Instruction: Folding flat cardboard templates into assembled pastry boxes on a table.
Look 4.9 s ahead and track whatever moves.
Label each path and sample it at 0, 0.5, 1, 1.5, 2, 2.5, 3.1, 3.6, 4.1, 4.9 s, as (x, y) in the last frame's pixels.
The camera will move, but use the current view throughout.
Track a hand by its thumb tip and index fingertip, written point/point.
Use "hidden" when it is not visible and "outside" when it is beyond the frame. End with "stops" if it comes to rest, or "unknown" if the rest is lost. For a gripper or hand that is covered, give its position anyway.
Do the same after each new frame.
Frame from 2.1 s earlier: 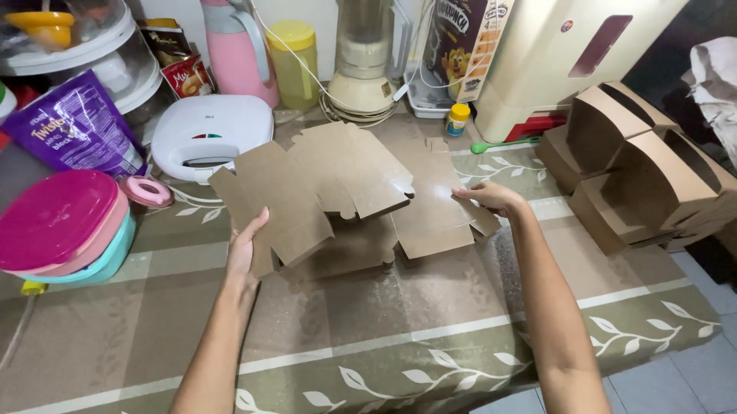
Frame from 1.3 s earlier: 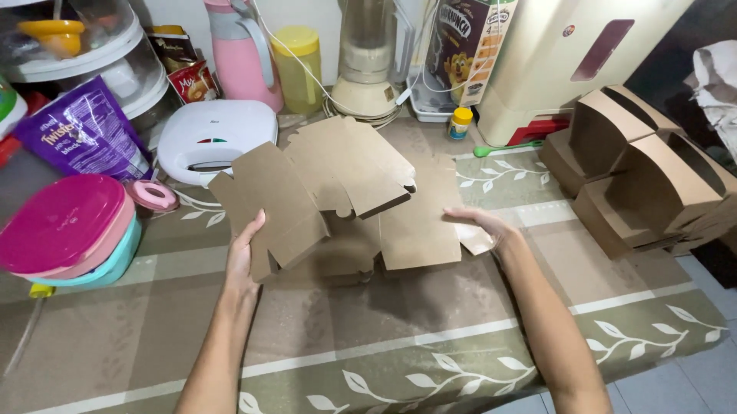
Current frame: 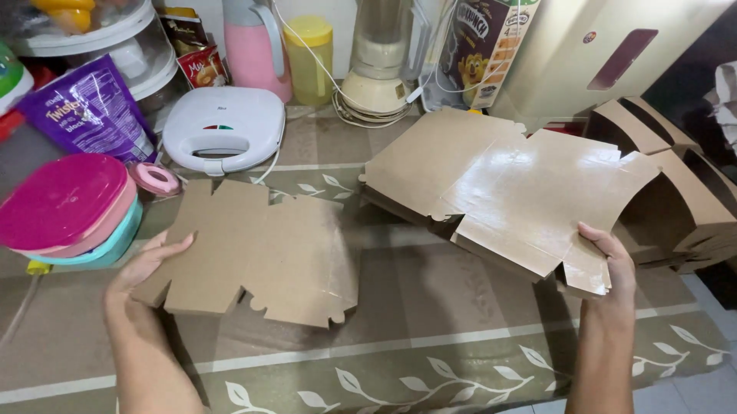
stack of flat brown cardboard templates: (259, 251) (354, 232) hidden hidden hidden hidden hidden hidden hidden hidden
stack of flat brown cardboard templates: (495, 198) (443, 168) (392, 190) (392, 191) (375, 209) (373, 211) (370, 211) (370, 225) (368, 264) (368, 264)
brown cardboard pastry box template: hidden hidden hidden hidden hidden hidden hidden (375, 201) (386, 185) (390, 173)
left hand: (192, 239)/(170, 228) (277, 173)/(310, 190) (297, 209)/(295, 204) (310, 213)/(300, 204) (287, 243)/(277, 232) (294, 234)/(269, 229) (292, 227)/(266, 217) (295, 219)/(270, 203) (284, 222)/(306, 199) (290, 218)/(306, 191)
right hand: (580, 227)/(581, 226) (539, 195)/(530, 196) (480, 183)/(473, 183) (475, 200)/(476, 197) (457, 211)/(457, 208) (455, 212)/(457, 208) (455, 208)/(468, 204) (463, 199)/(475, 189) (476, 159)/(474, 148) (487, 139)/(486, 131)

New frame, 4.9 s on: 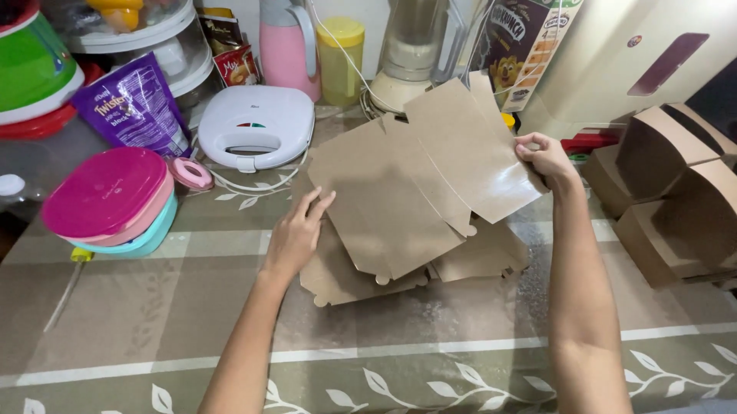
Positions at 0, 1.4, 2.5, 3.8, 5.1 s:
brown cardboard pastry box template: (417, 178) (383, 187) (383, 188) (386, 196) (399, 201)
left hand: (316, 221)/(334, 195) (386, 246)/(383, 244) (391, 250)/(387, 248) (328, 252)/(343, 248) (332, 197)/(322, 185)
right hand: (516, 146)/(515, 139) (419, 258)/(410, 242) (397, 246)/(404, 209) (444, 250)/(454, 222) (470, 195)/(479, 170)

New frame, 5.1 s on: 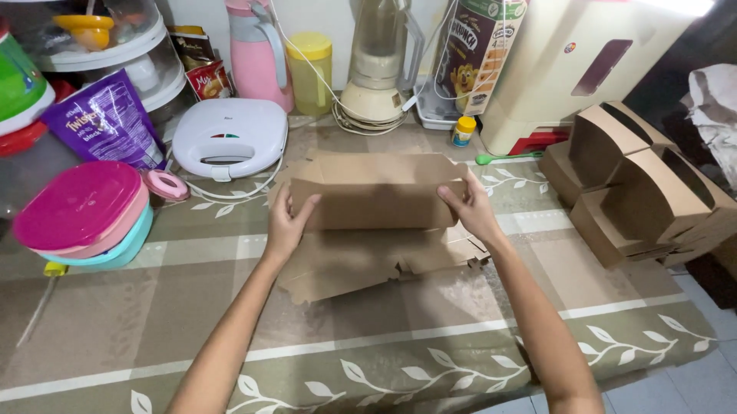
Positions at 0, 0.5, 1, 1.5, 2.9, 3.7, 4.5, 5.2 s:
brown cardboard pastry box template: (373, 198) (368, 193) (366, 192) (369, 194) (364, 192) (413, 131) (368, 145) (367, 205)
left hand: (310, 196)/(300, 187) (321, 186)/(300, 179) (331, 199)/(321, 165) (348, 230)/(359, 229) (317, 214)/(290, 186) (312, 192)/(276, 175) (300, 189)/(299, 208) (295, 230)/(334, 219)
right hand: (439, 189)/(446, 166) (421, 174)/(434, 149) (414, 190)/(411, 173) (362, 222)/(368, 195) (415, 227)/(410, 191) (454, 167)/(447, 175) (435, 174)/(454, 158) (410, 220)/(405, 226)

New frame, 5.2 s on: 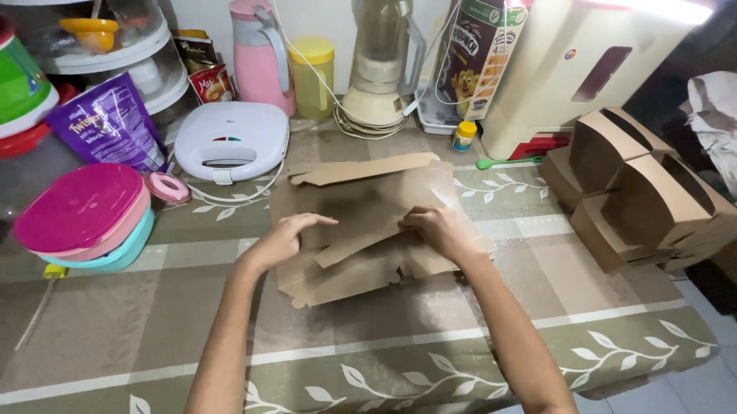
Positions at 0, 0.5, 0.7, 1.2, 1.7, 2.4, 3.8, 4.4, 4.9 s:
brown cardboard pastry box template: (366, 209) (358, 194) (359, 205) (356, 193) (356, 186) (354, 189) (372, 189) (387, 210) (387, 197)
left hand: (295, 233)/(334, 223) (339, 184)/(335, 166) (339, 181)/(335, 168) (378, 269)/(369, 249) (357, 236)/(362, 230) (363, 249)/(362, 251) (311, 230)/(317, 230) (323, 237)/(325, 228) (330, 198)/(315, 192)
right hand: (410, 224)/(405, 230) (418, 251)/(410, 254) (417, 254)/(411, 253) (408, 250)/(404, 249) (398, 233)/(401, 224) (379, 244)/(389, 209) (449, 235)/(466, 222) (451, 233)/(450, 224) (437, 192)/(448, 184)

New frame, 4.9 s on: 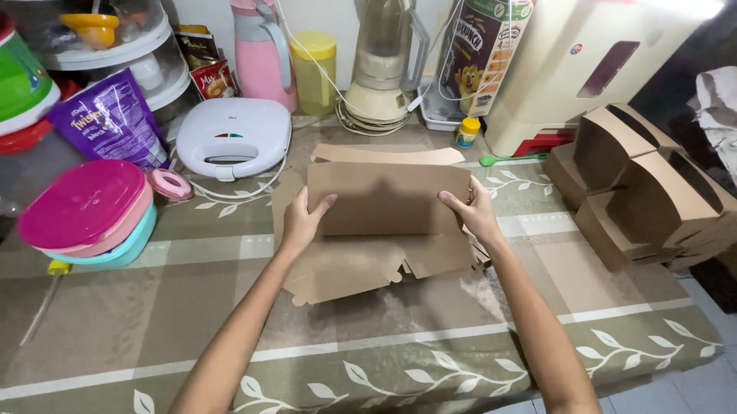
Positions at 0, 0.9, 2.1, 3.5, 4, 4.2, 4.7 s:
brown cardboard pastry box template: (388, 195) (383, 192) (375, 195) (377, 192) (377, 184) (378, 177) (380, 178)
left hand: (331, 196)/(316, 190) (343, 209)/(323, 198) (363, 236)/(379, 238) (315, 164)/(297, 157) (320, 167)/(301, 137) (308, 150)/(293, 127) (309, 146)/(309, 140)
right hand: (439, 191)/(450, 182) (434, 204)/(442, 190) (390, 229)/(413, 180) (433, 173)/(454, 144) (444, 151)/(450, 138) (454, 141)/(459, 127) (458, 142)/(465, 129)

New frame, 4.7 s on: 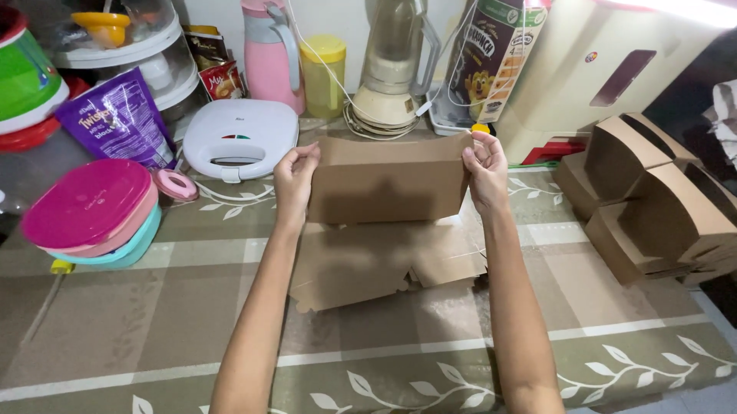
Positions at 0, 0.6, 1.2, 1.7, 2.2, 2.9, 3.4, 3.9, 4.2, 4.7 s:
brown cardboard pastry box template: (388, 184) (389, 185) (391, 185) (392, 185) (394, 168) (401, 177) (374, 151) (375, 156) (379, 165) (401, 163)
left hand: (318, 150)/(318, 145) (349, 161)/(346, 168) (350, 156)/(345, 144) (341, 156)/(340, 159) (323, 162)/(327, 149) (352, 174)/(339, 157) (314, 146)/(313, 133) (321, 161)/(317, 155) (321, 149)/(309, 147) (346, 169)/(335, 160)
right hand: (467, 149)/(475, 137) (451, 145)/(458, 137) (450, 149)/(450, 151) (444, 156)/(445, 155) (468, 143)/(466, 150) (461, 143)/(462, 149) (452, 152)/(460, 137) (427, 160)/(427, 151) (432, 162)/(428, 161) (460, 145)/(462, 147)

